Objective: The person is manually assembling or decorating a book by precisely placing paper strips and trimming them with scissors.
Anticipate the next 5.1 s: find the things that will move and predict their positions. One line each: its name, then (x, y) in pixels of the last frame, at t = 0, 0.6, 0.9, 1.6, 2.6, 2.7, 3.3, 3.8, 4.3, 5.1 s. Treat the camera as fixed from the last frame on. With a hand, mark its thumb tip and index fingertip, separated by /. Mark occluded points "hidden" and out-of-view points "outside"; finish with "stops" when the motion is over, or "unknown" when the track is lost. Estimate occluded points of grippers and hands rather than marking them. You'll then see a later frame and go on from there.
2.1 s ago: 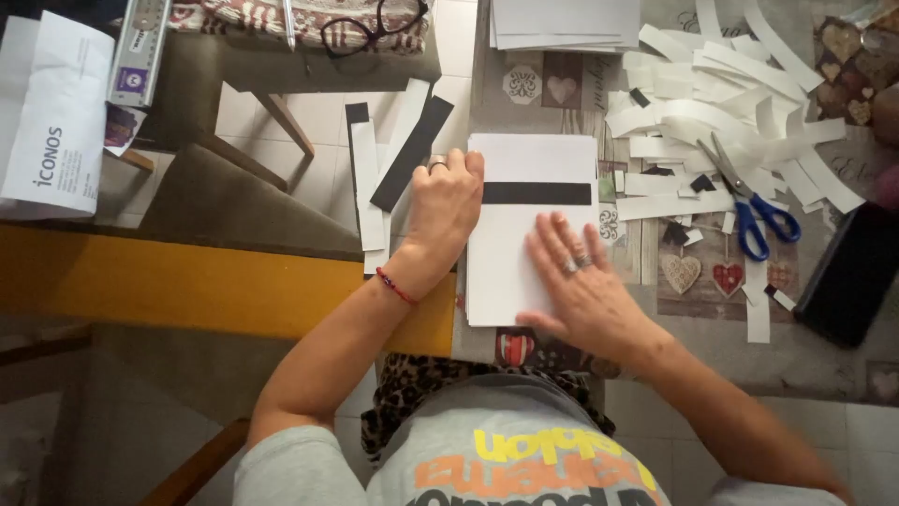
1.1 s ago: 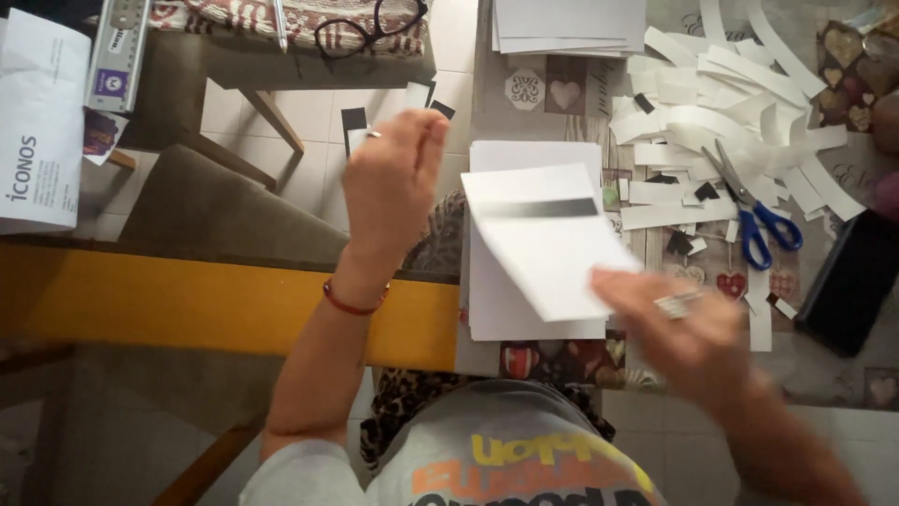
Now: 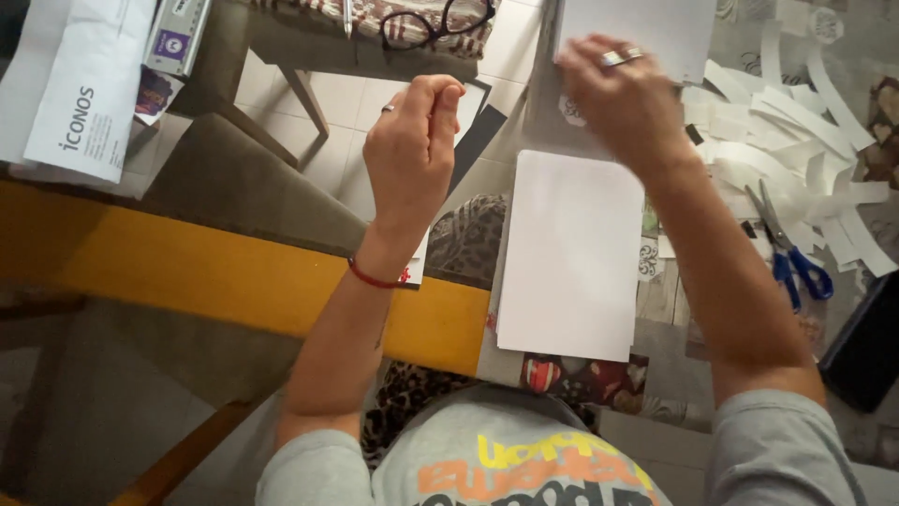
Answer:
black adhesive strip: (472, 146) (475, 152) (483, 149) (591, 225) (616, 206) (616, 206) (611, 207) (615, 207) (629, 209) (633, 212)
left hand: (452, 94)/(459, 98) (466, 105)/(469, 107) (469, 106)/(473, 108) (528, 179)/(538, 157) (511, 186)/(537, 201) (511, 188)/(536, 202) (515, 194)/(529, 199) (516, 207)/(532, 215) stops
right hand: (573, 77)/(561, 54) (494, 149)/(484, 119) (496, 144)/(503, 122) (626, 240)/(643, 234) (630, 236)/(635, 228) (630, 235)/(635, 228) (630, 233)/(622, 228) (631, 235)/(622, 226) (662, 235)/(662, 205) (653, 220)/(652, 195)

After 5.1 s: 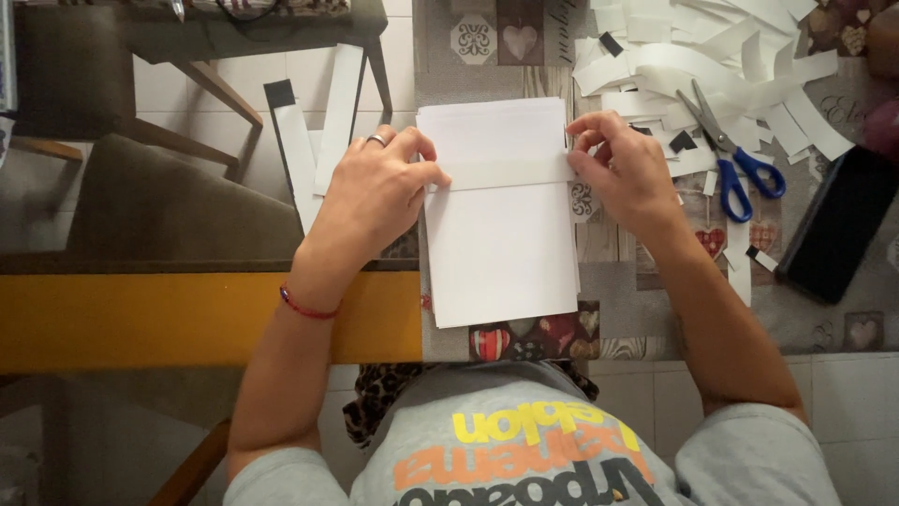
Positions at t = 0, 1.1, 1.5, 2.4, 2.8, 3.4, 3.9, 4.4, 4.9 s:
black adhesive strip: (506, 173) (562, 127) (592, 125) (609, 114) (615, 118) (620, 123) (619, 122) (625, 109) (623, 166)
blue-handled scissors: (728, 152) (728, 152) (736, 158) (742, 181) (690, 196) (686, 197) (689, 197) (716, 131) (733, 128)
left hand: (423, 183)/(435, 188) (635, 113)/(621, 133) (654, 102)/(635, 131) (672, 87)/(657, 103) (681, 96)/(662, 111) (685, 101)/(667, 114) (693, 98)/(670, 114) (673, 90)/(662, 102) (621, 134)/(616, 118)
right hand: (575, 158)/(570, 130) (741, 199)/(778, 170) (759, 204)/(777, 183) (755, 230)/(693, 212) (679, 245)/(662, 222) (664, 235)/(662, 222) (661, 230)/(665, 222) (714, 181)/(756, 141) (650, 129)/(655, 126)

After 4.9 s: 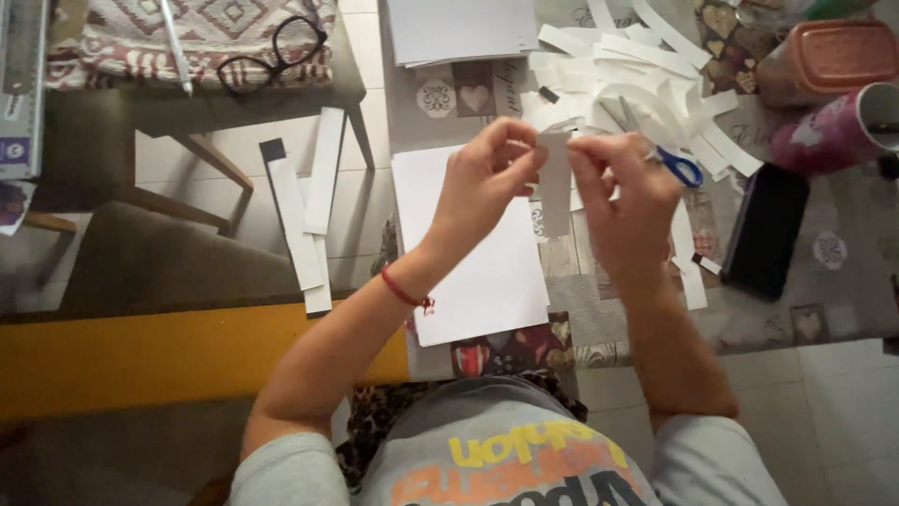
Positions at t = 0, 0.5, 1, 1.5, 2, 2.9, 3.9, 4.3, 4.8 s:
black adhesive strip: (555, 180) (528, 175) (537, 176) stops
left hand: (549, 155)/(545, 144) (530, 197)/(533, 152) (531, 209)/(536, 165) (534, 216)/(538, 162) stops
right hand: (570, 149)/(574, 147) (528, 175)/(535, 161) (533, 175)/(540, 168) (537, 174)/(543, 166) (542, 174)/(542, 167) (533, 174)/(540, 165) (537, 179)/(539, 173) (539, 174)/(542, 169) (537, 174)/(543, 166)

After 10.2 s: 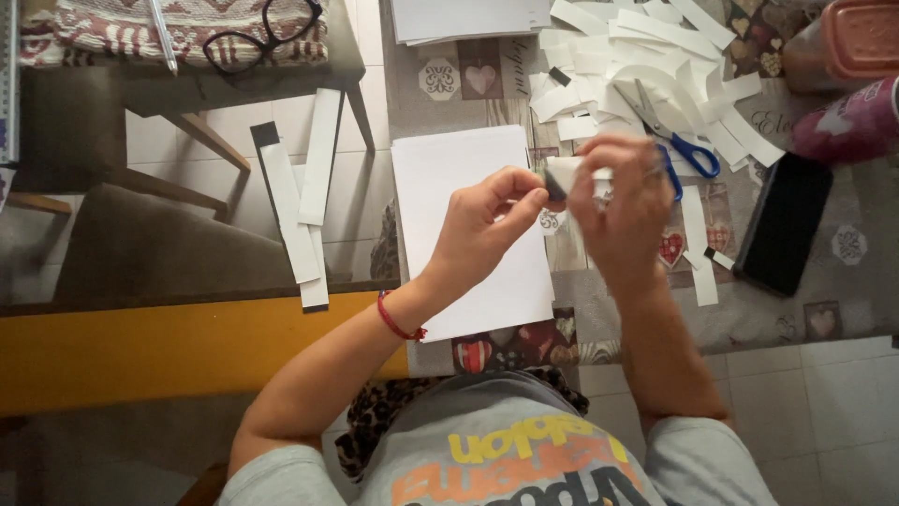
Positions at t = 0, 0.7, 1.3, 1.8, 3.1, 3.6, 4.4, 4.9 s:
black adhesive strip: (553, 187) (523, 155) (514, 217) (471, 191) (462, 187) stops
white backing paper strip: (573, 176) (663, 127) stops
left hand: (549, 194)/(555, 192) (504, 169)/(510, 165) (437, 176)/(439, 183) (407, 185)/(413, 188) (398, 186)/(407, 186) (390, 184)/(401, 188) (392, 185)/(400, 188) (400, 190)/(402, 188)
right hand: (587, 161)/(583, 166) (712, 69)/(709, 47) (567, 224)/(541, 216) (536, 179)/(517, 168) (529, 166)/(515, 147) (518, 173)/(514, 170) stops

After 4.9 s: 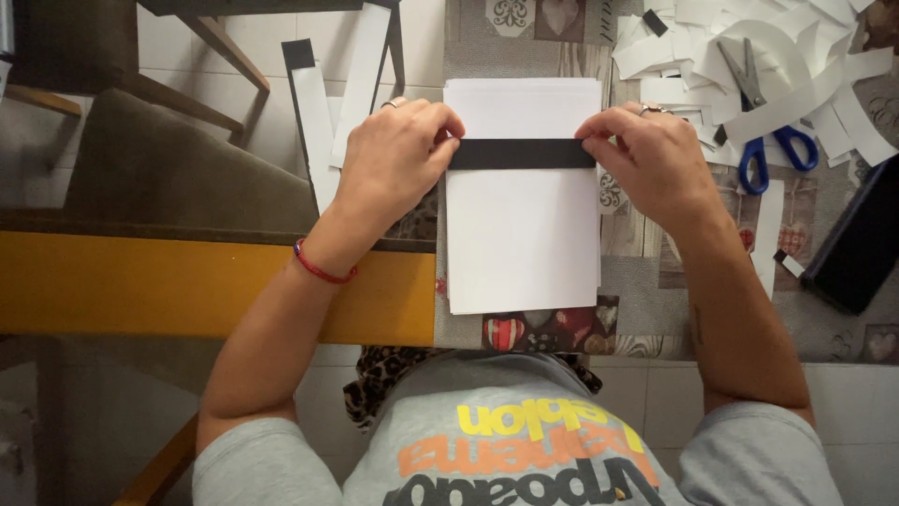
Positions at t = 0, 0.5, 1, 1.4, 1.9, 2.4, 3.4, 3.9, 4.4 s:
right hand: (595, 139)/(582, 131) (592, 141)/(582, 133) (590, 141)/(583, 131) (587, 144)/(585, 135) (589, 145)/(585, 133) (603, 150)/(630, 126) (454, 230)/(483, 142) (468, 217)/(500, 134) (491, 320)/(495, 221)

